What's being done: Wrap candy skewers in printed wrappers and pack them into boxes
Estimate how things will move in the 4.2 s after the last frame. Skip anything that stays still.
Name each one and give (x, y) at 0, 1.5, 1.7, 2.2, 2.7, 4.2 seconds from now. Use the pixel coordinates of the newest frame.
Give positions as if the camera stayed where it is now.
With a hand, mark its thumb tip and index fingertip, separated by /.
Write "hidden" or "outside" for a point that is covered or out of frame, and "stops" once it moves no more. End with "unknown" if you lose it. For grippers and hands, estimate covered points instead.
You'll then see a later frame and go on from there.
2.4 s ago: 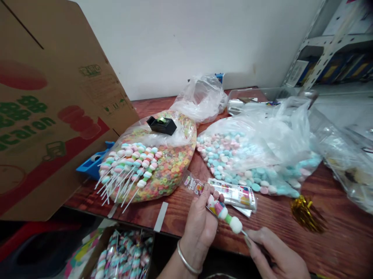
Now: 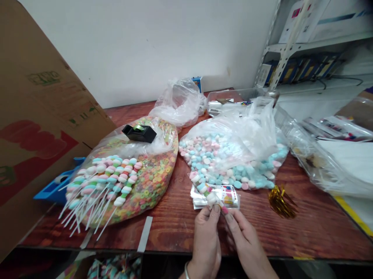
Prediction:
pastel candy skewer: (205, 191) (233, 191) (231, 188) (241, 186) (239, 185) (246, 183)
clear printed wrapper: (206, 192) (233, 192) (231, 189) (240, 187) (239, 185) (247, 181)
gold twist tie: hidden hidden hidden (295, 181) (272, 182) (239, 195)
left hand: (219, 205)/(222, 204) (246, 207)/(239, 205) (245, 204)/(238, 201) (239, 197)/(240, 199) (222, 194)/(230, 192) (237, 201)/(241, 194)
right hand: (226, 216)/(219, 215) (297, 194)/(289, 196) (291, 190)/(289, 196) (306, 193)/(299, 195) (280, 191)/(274, 188) (246, 199)/(242, 204)

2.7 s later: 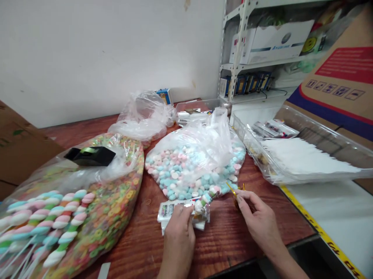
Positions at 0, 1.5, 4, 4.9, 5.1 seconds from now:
clear printed wrapper: (205, 200) (211, 195) hidden hidden hidden
gold twist tie: (233, 191) (204, 213) hidden hidden hidden
left hand: (189, 215)/(197, 210) (203, 219)/(206, 210) unknown
right hand: (240, 198)/(236, 196) (211, 216)/(208, 221) (193, 208)/(193, 210) (193, 208)/(192, 213) (189, 221)/(184, 223)

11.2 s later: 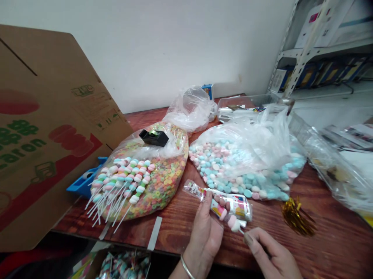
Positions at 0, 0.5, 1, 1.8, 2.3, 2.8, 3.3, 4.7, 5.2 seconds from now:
clear printed wrapper: (204, 197) (207, 196) (209, 197) (207, 192) (220, 201) (211, 198) (221, 204) (249, 213) (253, 206)
pastel candy skewer: (224, 214) (224, 213) (222, 213) (221, 209) (225, 208) (218, 207) (221, 204) (249, 213) (253, 206)
left hand: (210, 192)/(215, 197) (209, 191)/(214, 194) (213, 192)/(219, 197) (208, 188)/(211, 181) (226, 196)/(232, 204) (210, 187)/(214, 189) (222, 193)/(228, 197) (269, 242)/(273, 240) unknown
right hand: (247, 241)/(246, 254) (245, 230)/(241, 250) (242, 243)/(236, 235) (238, 223)/(233, 237) (239, 220)/(238, 236) (241, 236)/(236, 238) (236, 222)/(233, 229) (264, 231)/(255, 243) (319, 211)/(311, 210)

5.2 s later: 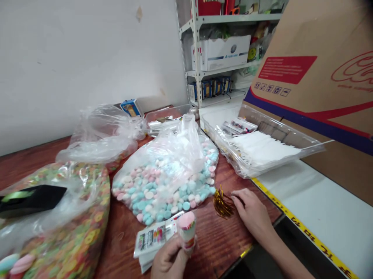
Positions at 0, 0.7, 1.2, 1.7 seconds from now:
clear printed wrapper: (185, 236) (190, 219) (207, 214) (200, 209)
pastel candy skewer: (185, 236) (190, 218) (207, 214) (200, 209)
gold twist tie: hidden (230, 191) (195, 229) (193, 232)
right hand: (233, 199)/(230, 200) (234, 191)/(234, 196) (202, 240)/(202, 248) (196, 235)/(198, 242)

